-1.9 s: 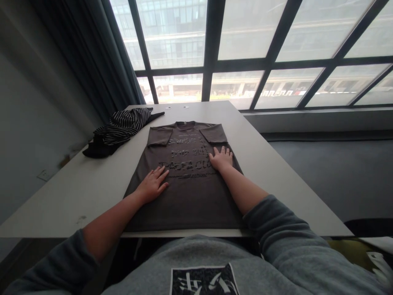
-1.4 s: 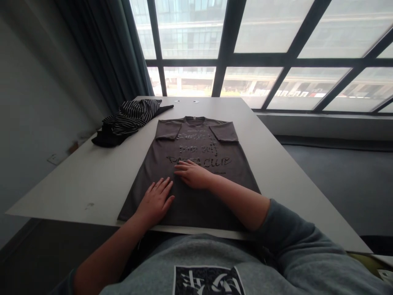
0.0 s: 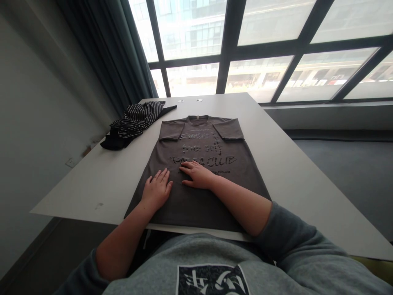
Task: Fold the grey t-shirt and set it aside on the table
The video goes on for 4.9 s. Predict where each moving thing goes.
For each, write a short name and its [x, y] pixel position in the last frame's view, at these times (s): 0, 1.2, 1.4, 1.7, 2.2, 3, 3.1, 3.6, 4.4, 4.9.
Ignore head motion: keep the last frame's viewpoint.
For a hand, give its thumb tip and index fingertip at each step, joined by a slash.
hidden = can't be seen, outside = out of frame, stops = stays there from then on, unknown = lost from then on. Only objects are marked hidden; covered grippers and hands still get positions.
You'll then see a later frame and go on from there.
left hand: [170, 181]/[170, 172] [168, 183]/[168, 172] [169, 186]/[172, 176] [165, 183]/[167, 174] [166, 184]/[166, 172] [168, 186]/[171, 175] [168, 186]/[171, 175] [191, 196]/[195, 187] [207, 197]/[210, 184] [208, 198]/[210, 184]
right hand: [183, 183]/[179, 168] [182, 183]/[178, 169] [183, 183]/[178, 169] [179, 182]/[174, 173] [188, 191]/[182, 181] [204, 195]/[198, 184] [209, 198]/[203, 186] [220, 196]/[217, 185] [217, 191]/[216, 178] [222, 189]/[222, 179]

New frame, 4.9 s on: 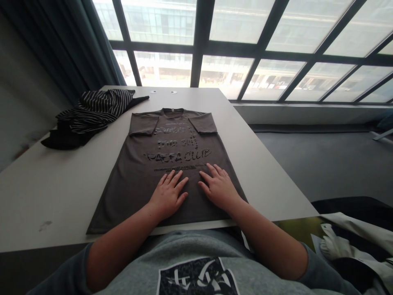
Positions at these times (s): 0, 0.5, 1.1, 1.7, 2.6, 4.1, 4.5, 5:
left hand: [186, 192]/[188, 179] [186, 192]/[188, 180] [196, 185]/[198, 175] [193, 187]/[198, 178] [191, 188]/[199, 180] [187, 190]/[193, 181] stops
right hand: [199, 182]/[199, 172] [196, 186]/[193, 175] [199, 186]/[196, 176] [202, 183]/[198, 177] [211, 182]/[202, 171] [205, 181]/[194, 172] stops

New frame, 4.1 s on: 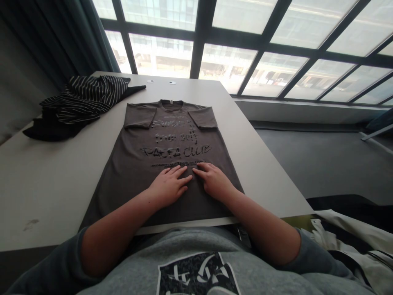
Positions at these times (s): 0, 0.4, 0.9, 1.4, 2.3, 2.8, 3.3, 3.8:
left hand: [186, 188]/[192, 178] [186, 189]/[192, 179] [185, 190]/[193, 179] [185, 191]/[193, 179] [193, 192]/[198, 178] [194, 201]/[202, 185] [190, 185]/[194, 170] [120, 199]/[118, 182]
right hand: [205, 178]/[192, 169] [203, 178]/[191, 169] [203, 177]/[190, 169] [206, 178]/[193, 170] [214, 175]/[202, 170] [214, 186]/[209, 171] [225, 192]/[222, 175] [227, 193]/[223, 176]

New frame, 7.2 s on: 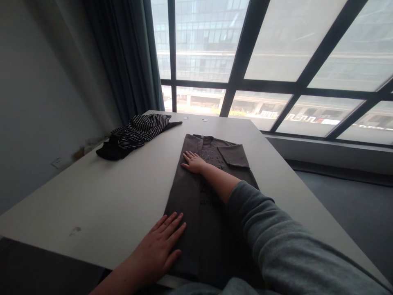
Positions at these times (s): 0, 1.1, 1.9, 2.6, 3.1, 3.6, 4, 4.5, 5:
grey t-shirt: [210, 193] [210, 193] [211, 189] [202, 192] stops
left hand: [177, 249]/[189, 225] [262, 264]/[272, 260] [282, 270]/[284, 269] [252, 258]/[252, 259] [211, 263]/[210, 260] [212, 267]/[207, 266] [179, 271]/[191, 252] [152, 259]/[162, 247] [157, 235]/[169, 233]
right hand: [181, 165]/[183, 154] [265, 178]/[263, 171] [247, 160]/[243, 156] [218, 141]/[217, 140] [205, 153]/[207, 148] [204, 154]/[204, 146] [204, 188]/[199, 175] [253, 269]/[237, 253] [247, 263]/[233, 250]

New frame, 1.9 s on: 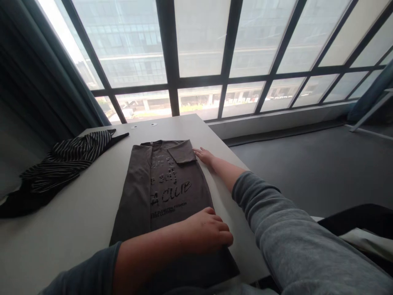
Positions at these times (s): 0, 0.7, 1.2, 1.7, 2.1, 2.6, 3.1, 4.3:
grey t-shirt: [167, 195] [155, 203] [158, 203] [157, 204] [154, 204] [154, 204] [151, 207] [128, 220]
left hand: [223, 246]/[225, 243] [191, 254]/[192, 254] [165, 277]/[163, 276] [165, 282]/[159, 285] outside/[139, 281] outside/[107, 294] [99, 284]/[116, 272] [95, 280]/[104, 267]
right hand: [195, 153]/[192, 150] [163, 145]/[164, 143] [157, 160]/[159, 154] [156, 161]/[155, 153] [155, 199]/[148, 188] [202, 259]/[185, 253] [200, 255]/[186, 250] [181, 234]/[177, 230]

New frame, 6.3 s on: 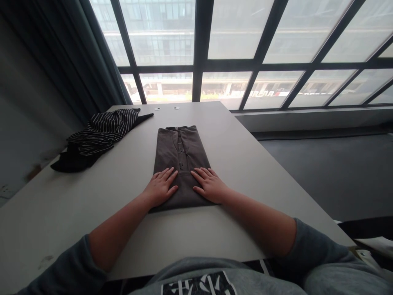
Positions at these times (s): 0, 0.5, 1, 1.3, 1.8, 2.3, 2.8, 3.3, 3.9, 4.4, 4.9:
grey t-shirt: [181, 167] [181, 167] [181, 167] [181, 167] [181, 166] [178, 156] [180, 164] [183, 184] [183, 184] [184, 187] [185, 187]
left hand: [177, 186]/[178, 172] [176, 201]/[178, 183] [160, 174]/[162, 165] [161, 146]/[159, 140] [164, 138]/[161, 131] [161, 132]/[159, 127] [154, 143]/[151, 140] [157, 172]/[160, 169] [157, 174]/[159, 175] [160, 151]/[161, 152] [155, 145]/[155, 148]
right hand: [193, 187]/[191, 172] [195, 203]/[192, 185] [206, 171]/[200, 163] [196, 145]/[194, 140] [193, 136]/[192, 133] [196, 130]/[196, 127] [202, 144]/[202, 136] [209, 166]/[204, 164] [213, 170]/[205, 171] [201, 148]/[199, 149] [203, 147]/[201, 147]

